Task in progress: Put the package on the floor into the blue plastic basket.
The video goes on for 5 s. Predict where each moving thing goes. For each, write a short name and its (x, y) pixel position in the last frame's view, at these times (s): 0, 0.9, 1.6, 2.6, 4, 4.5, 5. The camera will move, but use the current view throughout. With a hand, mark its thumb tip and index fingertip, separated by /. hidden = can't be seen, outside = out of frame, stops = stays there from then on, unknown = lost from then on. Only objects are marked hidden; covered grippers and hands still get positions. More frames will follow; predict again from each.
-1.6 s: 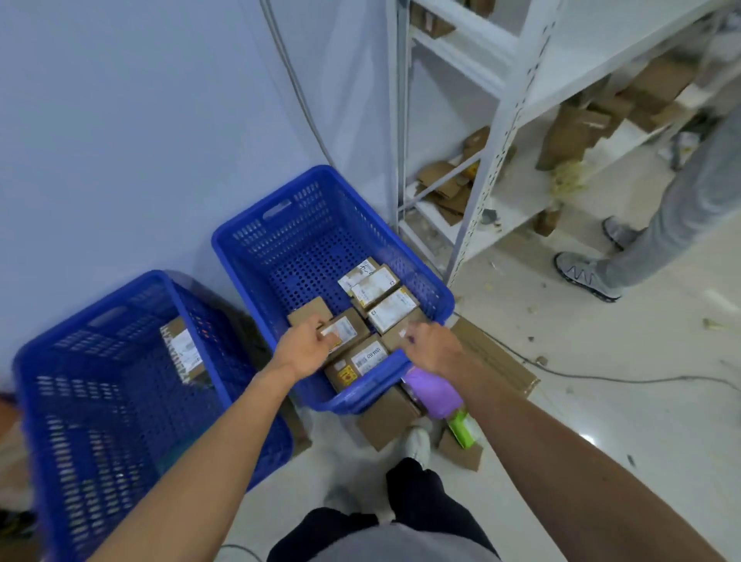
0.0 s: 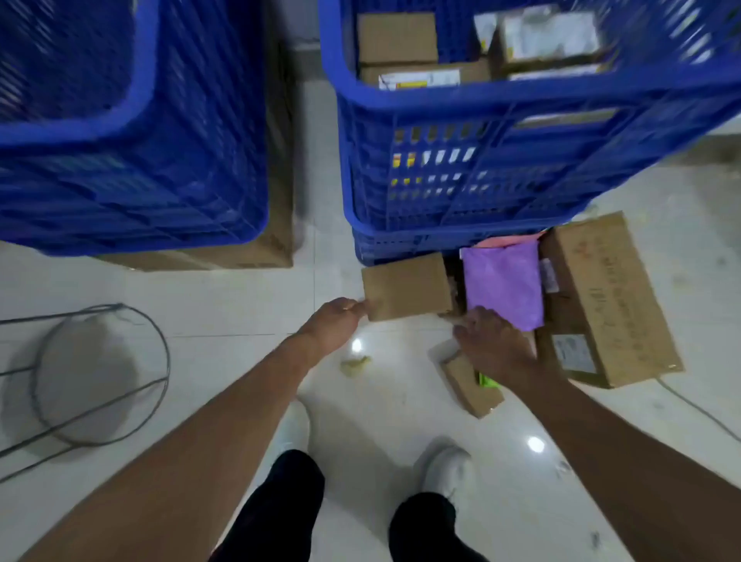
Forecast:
plain brown cardboard box: (406, 287) (405, 302) outside hidden outside outside outside
right hand: (458, 324)/(467, 327) (436, 295)/(455, 283) outside/(713, 443) unknown

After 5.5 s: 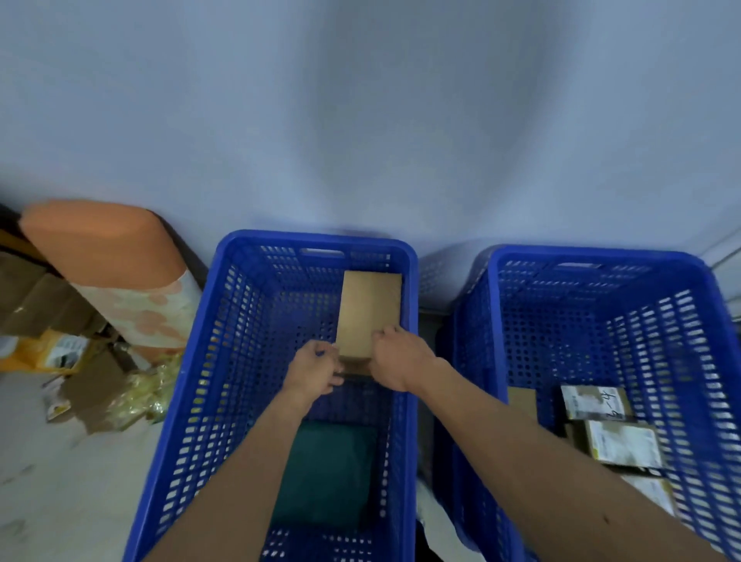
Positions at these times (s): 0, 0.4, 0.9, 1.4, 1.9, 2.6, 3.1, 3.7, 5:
left hand: (336, 345)/(336, 349) (325, 389)/(329, 400) (322, 554)/(329, 542) outside outside outside outside outside outside
right hand: (374, 358)/(379, 342) (376, 445)/(386, 408) outside outside outside outside outside outside outside

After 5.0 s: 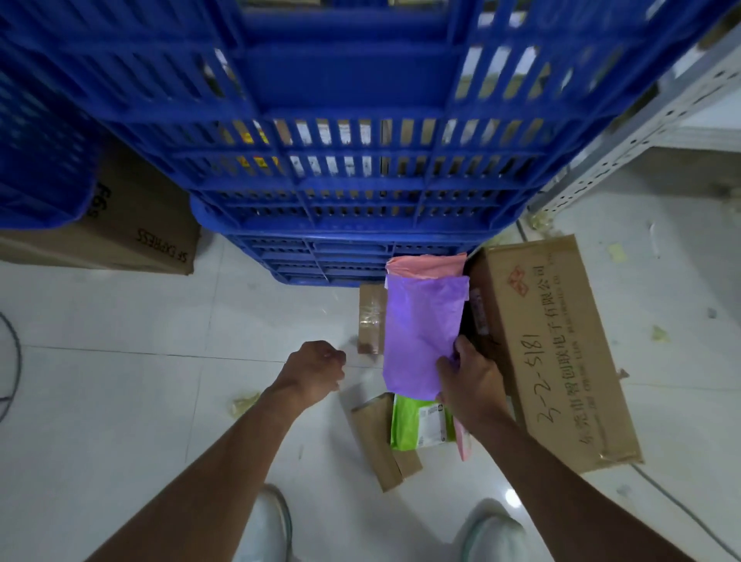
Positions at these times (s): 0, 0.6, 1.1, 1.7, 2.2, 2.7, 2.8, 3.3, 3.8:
purple mailer bag: (423, 334) (389, 482) hidden hidden hidden outside outside (251, 101) (266, 110)
left hand: (338, 360)/(342, 369) (166, 489)/(201, 509) unknown
right hand: (442, 361)/(443, 362) outside/(540, 555) unknown

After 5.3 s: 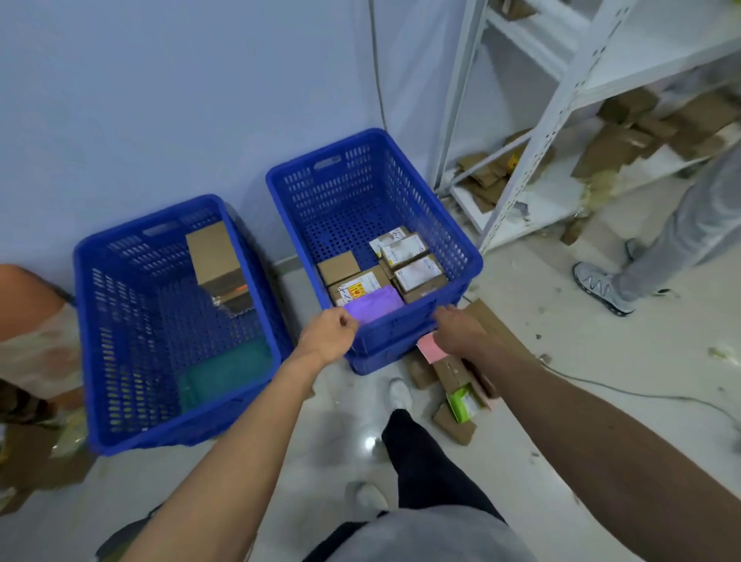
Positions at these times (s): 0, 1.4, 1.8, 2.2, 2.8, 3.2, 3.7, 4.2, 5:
small pink mailer bag: (479, 392) (479, 392) (479, 392) (475, 386) (491, 395) (534, 407) (561, 416) (477, 390) (378, 295)
left hand: (350, 318)/(353, 330) (460, 431)/(464, 436) (439, 417)/(440, 420) (439, 413)/(440, 418) (446, 410)/(448, 413) (460, 419)/(456, 422) (453, 425)/(447, 439) (391, 423)/(387, 423) (318, 320)/(322, 333)
right hand: (442, 328)/(441, 318) (524, 439)/(520, 432) (488, 413)/(486, 397) (485, 399)/(485, 391) (509, 405)/(505, 396) (558, 414)/(553, 405) (602, 417)/(576, 399) (524, 385)/(499, 375) (411, 280)/(397, 284)

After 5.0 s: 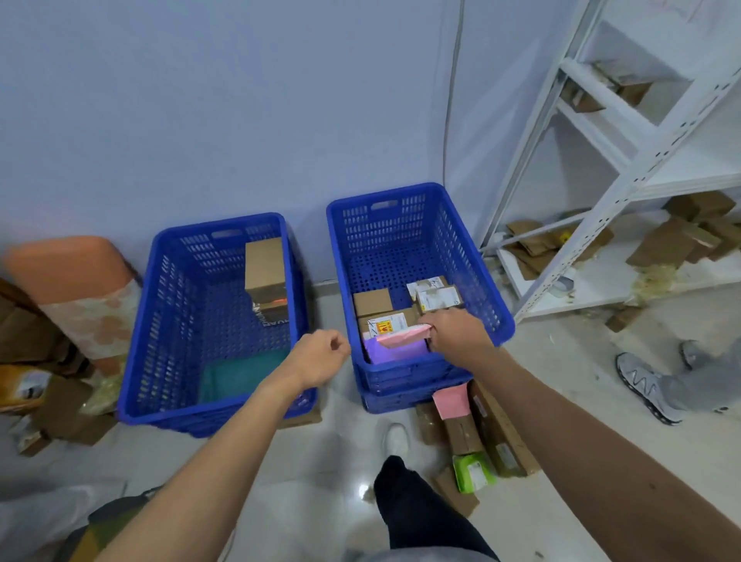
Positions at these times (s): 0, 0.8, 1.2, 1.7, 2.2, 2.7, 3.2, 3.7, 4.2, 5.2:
small pink mailer bag: (404, 336) (401, 331) (395, 359) (397, 358) stops
left hand: (344, 346)/(344, 360) (365, 300)/(365, 306) (372, 310)/(371, 317) (373, 316)/(373, 319) (372, 318)/(371, 315) (360, 333)/(355, 328) (345, 397)/(342, 402) (404, 475)/(402, 478) (478, 516)/(472, 513) (439, 466)/(437, 467)
right hand: (438, 330)/(423, 331) (412, 322)/(413, 325) (407, 349)/(404, 354) (410, 343)/(412, 342) (419, 332)/(420, 333) (438, 323)/(437, 332) (488, 423)/(488, 432) (548, 537)/(554, 554) outside (476, 477)/(475, 480)

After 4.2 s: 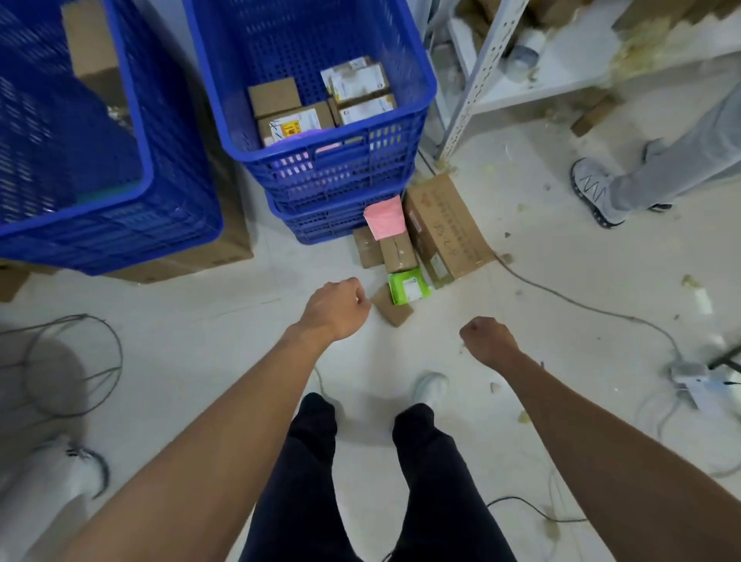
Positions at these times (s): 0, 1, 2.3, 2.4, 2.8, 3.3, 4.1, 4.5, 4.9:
bright green mailer with white label: (408, 286) (406, 289) (402, 299) (385, 295) (261, 248) (234, 119) (291, 100) (304, 159) (299, 142)
left hand: (363, 297)/(361, 298) (373, 284)/(371, 285) (280, 277)/(285, 286) (235, 266)/(242, 279) (81, 251)/(95, 270) (74, 159)/(92, 175) (218, 89)/(226, 98) (230, 91)/(237, 99) (212, 82)/(224, 87)
right hand: (471, 333)/(468, 340) (412, 291)/(412, 294) (423, 295)/(423, 288) (410, 289)/(409, 280) (307, 241)/(309, 225) (270, 114)/(274, 102) (301, 89)/(294, 87) (309, 141)/(304, 147) (309, 119)/(307, 122)

